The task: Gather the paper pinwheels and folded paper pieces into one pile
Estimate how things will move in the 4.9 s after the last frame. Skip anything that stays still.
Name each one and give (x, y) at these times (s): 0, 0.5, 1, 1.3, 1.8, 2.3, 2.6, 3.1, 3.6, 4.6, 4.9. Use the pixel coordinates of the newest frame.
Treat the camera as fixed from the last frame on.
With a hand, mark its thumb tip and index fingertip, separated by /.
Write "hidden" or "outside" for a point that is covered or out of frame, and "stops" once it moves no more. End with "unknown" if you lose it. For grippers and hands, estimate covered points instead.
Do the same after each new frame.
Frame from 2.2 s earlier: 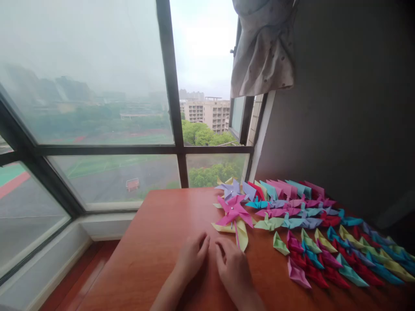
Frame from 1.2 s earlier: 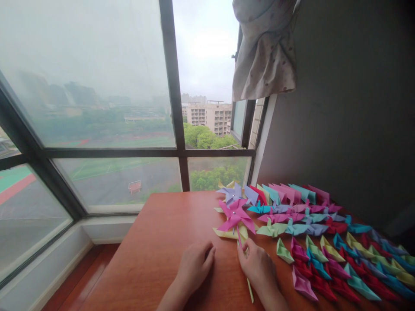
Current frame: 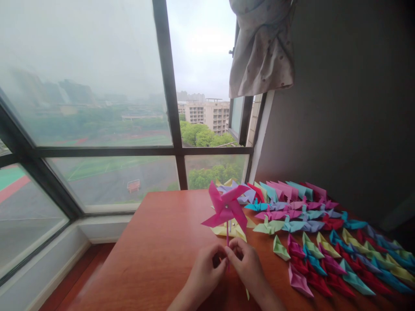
magenta paper pinwheel: (226, 206) (167, 189) (160, 195) (155, 198) stops
lavender paper pinwheel: (232, 187) (232, 187) (232, 187) (232, 187) (234, 194) (239, 191) (210, 189) (140, 209) (130, 236) stops
left hand: (226, 261)/(228, 264) (181, 226)/(178, 230) unknown
right hand: (226, 249)/(228, 254) (230, 245)/(229, 252) (230, 245)/(229, 253) (231, 244)/(230, 251) (238, 241)/(235, 246) (237, 242)/(234, 246) (236, 244)/(234, 249) (236, 247)/(233, 250) (236, 248)/(233, 252) (242, 248)/(247, 259) (240, 249)/(247, 260)

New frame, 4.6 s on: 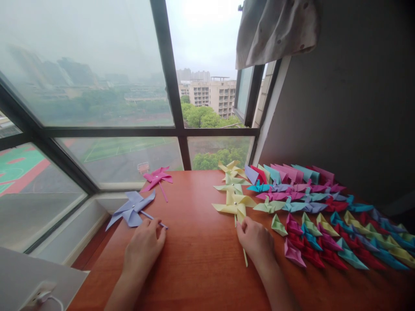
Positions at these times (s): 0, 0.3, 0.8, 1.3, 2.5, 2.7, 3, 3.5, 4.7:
yellow paper pinwheel: (235, 203) (235, 203) (234, 205) (237, 203) (184, 170) (183, 171) stops
light green paper pinwheel: (232, 186) (232, 186) (232, 186) (232, 186) (232, 186) (232, 186) (232, 186) (232, 184) (150, 194)
left hand: (162, 227)/(162, 224) (166, 227)/(166, 225) (198, 238)/(200, 238) (236, 252)/(233, 253) (183, 193)/(183, 198) (182, 191)/(182, 195) (181, 190)/(181, 194) (212, 208)/(211, 212) (173, 222)/(170, 233)
right hand: (240, 223)/(244, 232) (238, 224)/(244, 233) (238, 226)/(240, 233) (235, 223)/(237, 233) (230, 225)/(233, 237) (230, 225)/(233, 236) (233, 224)/(234, 233) (234, 214)/(237, 216) (223, 198)/(228, 199)

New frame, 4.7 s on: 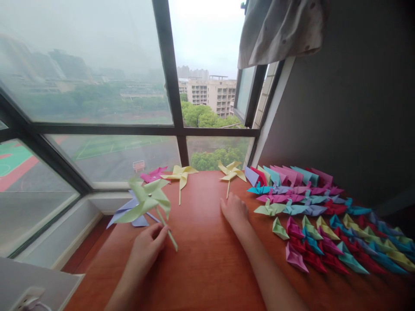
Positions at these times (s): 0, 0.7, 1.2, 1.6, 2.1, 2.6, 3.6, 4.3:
light green paper pinwheel: (148, 197) (145, 216) (143, 216) (119, 224) (116, 233) stops
yellow paper pinwheel: (231, 172) (218, 173) (216, 172) (214, 173) (193, 172) stops
left hand: (172, 226)/(168, 238) (143, 247)/(136, 263) (143, 246)/(135, 260) (130, 254)/(125, 270) (140, 253)/(136, 265) (186, 235)/(181, 245) (222, 237)/(219, 244) (232, 253)/(228, 263)
right hand: (223, 200)/(228, 200) (223, 201)/(223, 202) (222, 202)/(222, 204) (220, 203)/(220, 205) (198, 196)/(200, 194) (211, 214)/(208, 207) (215, 216)/(210, 207) (224, 228)/(217, 220)

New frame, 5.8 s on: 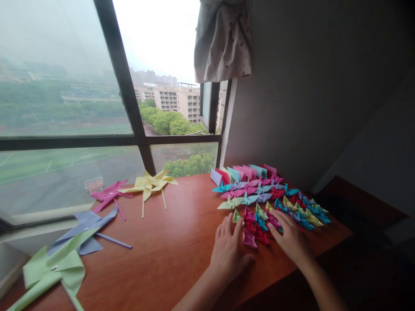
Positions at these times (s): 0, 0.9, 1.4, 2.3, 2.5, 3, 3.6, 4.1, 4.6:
bunch of colorful paper boats: (255, 224) (253, 222) (253, 222) (255, 223) (254, 222) (253, 223) (253, 223) (251, 224) (239, 227)
pink and red paper boats: (250, 239) (250, 239) (250, 239) (250, 239) (250, 239) (250, 239) (254, 245) (252, 248) (237, 248)
left hand: (249, 262)/(242, 220) (256, 260)/(248, 221) (255, 261)/(248, 221) (255, 259)/(248, 222) (255, 259)/(248, 221) (256, 259)/(249, 222) (258, 255)/(251, 220) (255, 254)/(251, 221) (234, 253)/(238, 222)
right hand: (272, 222)/(270, 212) (258, 223)/(255, 214) (261, 220)/(259, 210) (265, 221)/(264, 210) (263, 221)/(261, 210) (261, 221)/(259, 214) (260, 220)/(258, 223) (255, 220)/(254, 221) (242, 221)/(240, 223)

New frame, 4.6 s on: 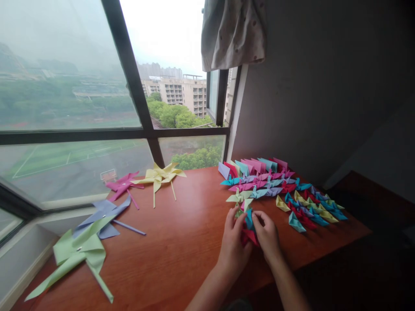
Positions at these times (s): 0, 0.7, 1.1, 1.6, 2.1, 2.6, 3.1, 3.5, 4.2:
bunch of colorful paper boats: (248, 219) (144, 202) (142, 199) stops
pink and red paper boats: (246, 239) (206, 252) (206, 252) (209, 245) (194, 220) (181, 209) (170, 200) stops
magenta paper boat: hidden (240, 208) (240, 208) (253, 212) (238, 216) (187, 185) (181, 183) stops
left hand: (243, 244)/(247, 215) (154, 206)/(149, 194) (211, 260)/(209, 232) (213, 262)/(220, 236) (197, 236)/(208, 224) (179, 199)/(179, 186) (211, 217)/(214, 202) (250, 204)/(240, 183) (236, 196)/(236, 185)
right hand: (252, 214)/(249, 216) (175, 192)/(178, 187) (240, 205)/(238, 202) (251, 211)/(254, 204) (236, 216)/(233, 207) (191, 193)/(188, 182) (247, 205)/(245, 199) (255, 191)/(256, 182) (247, 191)/(243, 186)

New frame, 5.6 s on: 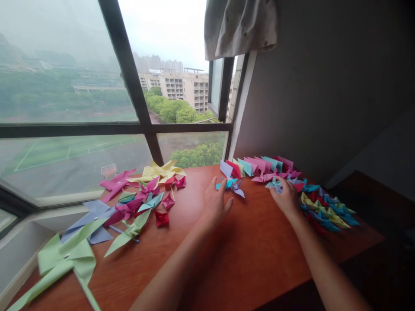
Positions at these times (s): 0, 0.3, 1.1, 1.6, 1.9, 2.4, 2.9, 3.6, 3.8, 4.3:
blue and lavender paper cranes: (232, 186) (242, 185) (240, 181) (238, 186) (219, 184) (122, 181) (106, 194) stops
teal and lavender paper cranes: (276, 185) (282, 183) (270, 189) (254, 191) (241, 189) (172, 175) (167, 186) stops
left hand: (231, 199)/(226, 180) (243, 194)/(237, 174) (236, 188)/(238, 187) (236, 191)/(236, 192) (213, 187)/(217, 189) (126, 186)/(130, 182) (155, 199)/(159, 194) (280, 257)/(274, 219) (298, 256)/(284, 215) (305, 248)/(288, 204)
right hand: (271, 186)/(273, 177) (263, 185)/(264, 176) (276, 187)/(272, 185) (258, 188)/(254, 187) (244, 186)/(240, 185) (176, 172)/(171, 171) (203, 185)/(199, 180) (323, 218)/(320, 209) (312, 213)/(307, 204) (308, 209)/(303, 202)

